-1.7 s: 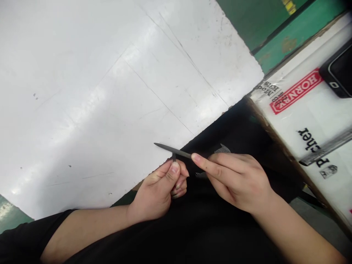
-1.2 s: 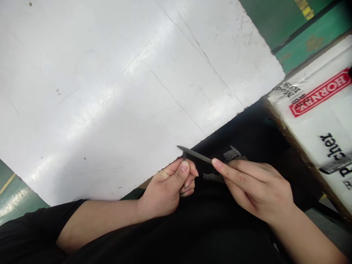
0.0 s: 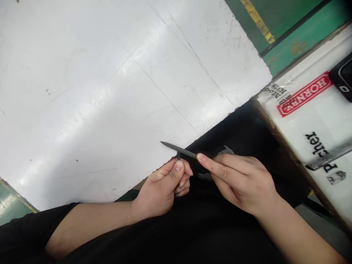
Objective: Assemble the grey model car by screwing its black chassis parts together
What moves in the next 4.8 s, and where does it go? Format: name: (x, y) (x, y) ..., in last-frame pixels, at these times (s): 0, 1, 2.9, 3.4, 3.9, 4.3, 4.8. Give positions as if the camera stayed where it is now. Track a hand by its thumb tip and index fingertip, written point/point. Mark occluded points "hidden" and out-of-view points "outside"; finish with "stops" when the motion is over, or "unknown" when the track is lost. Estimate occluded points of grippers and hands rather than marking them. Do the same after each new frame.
metal file with yellow wrapped handle: (194, 155) (194, 155) (313, 191) outside outside outside outside
scraper with dark red handle: (179, 158) (179, 158) (182, 159) (196, 172) (208, 183) outside outside
left hand: (191, 157)/(192, 177) (192, 157)/(192, 176) (197, 164)/(189, 176) unknown
right hand: (218, 167)/(206, 155) (222, 166)/(202, 155) (297, 196)/(325, 190) outside outside outside/(289, 256) outside

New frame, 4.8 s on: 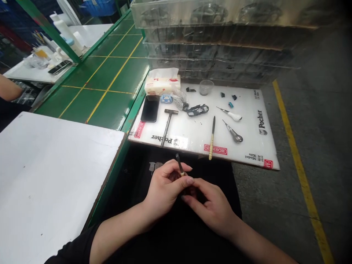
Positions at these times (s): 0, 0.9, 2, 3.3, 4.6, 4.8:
scraper with dark red handle: (184, 177) (257, 97) (249, 97) (227, 187) (213, 200) (213, 200)
left hand: (197, 177)/(191, 170) (189, 175)/(190, 173) (187, 175)/(189, 172) (211, 184)/(214, 174) (219, 209)/(236, 204) (216, 206)/(232, 202)
right hand: (184, 196)/(182, 190) (243, 106)/(251, 100) (242, 100)/(250, 98) (233, 198)/(225, 187) (209, 202)/(199, 192) (209, 201)/(203, 193)

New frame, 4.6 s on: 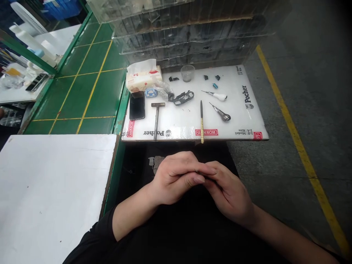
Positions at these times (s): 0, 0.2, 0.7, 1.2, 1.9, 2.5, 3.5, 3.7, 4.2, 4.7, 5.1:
scraper with dark red handle: (205, 175) (205, 175) (202, 174) (223, 147) (218, 57) (213, 66) (203, 70) (203, 74) (199, 74) (198, 78) (196, 79)
grey model car body: (183, 98) (183, 98) (183, 98) (183, 98) (182, 97) (184, 84) (179, 74) (177, 72) stops
left hand: (208, 180)/(222, 173) (205, 179)/(219, 172) (198, 172)/(214, 168) (181, 148)/(182, 143) (178, 103)/(177, 96) (187, 86)/(185, 78) (173, 63)/(177, 63) (172, 63)/(175, 65) (171, 63)/(172, 71) (173, 65)/(174, 71) (174, 66)/(176, 69)
right hand: (204, 179)/(192, 172) (204, 178)/(196, 172) (202, 178)/(199, 173) (220, 150)/(220, 147) (217, 62)/(215, 64) (207, 68)/(207, 74) (201, 71)/(197, 72) (200, 76)/(200, 77) (201, 76)/(196, 76) (201, 79)/(195, 77) (200, 80)/(193, 79)

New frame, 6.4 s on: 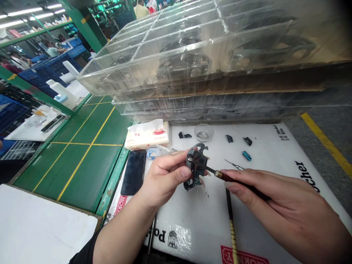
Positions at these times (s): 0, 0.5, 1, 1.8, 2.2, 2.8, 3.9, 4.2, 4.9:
scraper with dark red handle: (224, 177) (224, 176) (222, 175) (227, 168) (216, 181) (216, 182) (220, 183) stops
grey model car body: (196, 166) (195, 166) (195, 165) (183, 155) (186, 163) (189, 167) (193, 167) stops
left hand: (194, 169)/(199, 152) (195, 169)/(198, 152) (194, 168)/(197, 150) (187, 165)/(182, 140) (198, 179)/(183, 148) (202, 183)/(189, 151) (205, 184)/(195, 153) stops
right hand: (229, 181)/(217, 176) (228, 180)/(215, 175) (226, 178)/(214, 173) (229, 174)/(218, 168) (227, 193)/(206, 170) (229, 195)/(209, 171) (230, 194)/(217, 173) (230, 192)/(215, 172) (231, 191)/(216, 173)

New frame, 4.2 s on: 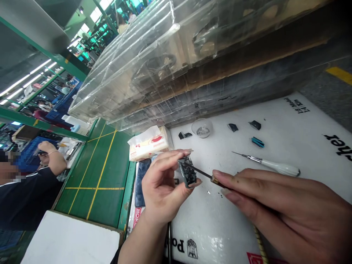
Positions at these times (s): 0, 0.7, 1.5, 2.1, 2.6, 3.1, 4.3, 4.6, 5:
scraper with dark red handle: (220, 183) (221, 182) (221, 182) (222, 182) (222, 182) hidden (242, 179) (254, 212) (254, 212)
grey model car body: (187, 172) (188, 171) (188, 171) (189, 171) (190, 172) (189, 173) (177, 170) (208, 180) (210, 190)
left hand: (204, 185)/(184, 157) (205, 186)/(186, 156) (205, 188)/(186, 157) (203, 184)/(188, 157) (204, 186)/(188, 158) (205, 187)/(188, 157) (188, 177)/(182, 156) (219, 199)/(210, 156) (213, 209)/(211, 161)

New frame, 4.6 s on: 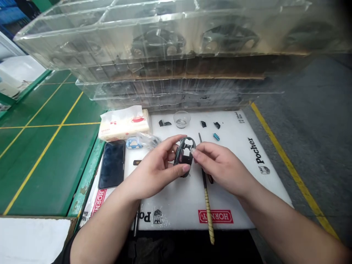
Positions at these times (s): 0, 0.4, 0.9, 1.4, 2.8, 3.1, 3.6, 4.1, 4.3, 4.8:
grey model car body: (184, 155) (187, 161) (188, 163) (186, 162) (185, 156) (185, 155) (185, 157) (185, 160) (186, 161) (186, 153)
left hand: (191, 169)/(189, 138) (188, 174)/(191, 140) (188, 172)/(192, 144) (184, 169)/(189, 137) (186, 169)/(186, 132) (186, 169)/(184, 131) (186, 168)/(185, 133) (185, 168)/(186, 134) (185, 171)/(187, 137) (188, 156)/(182, 149)
right hand: (186, 152)/(193, 162) (196, 148)/(200, 160) (196, 148)/(204, 163) (192, 157)/(194, 156) (205, 147)/(205, 164) (200, 154)/(202, 165) (192, 161)/(202, 166) (191, 160)/(198, 163) (188, 161)/(194, 159) (191, 155)/(193, 157)

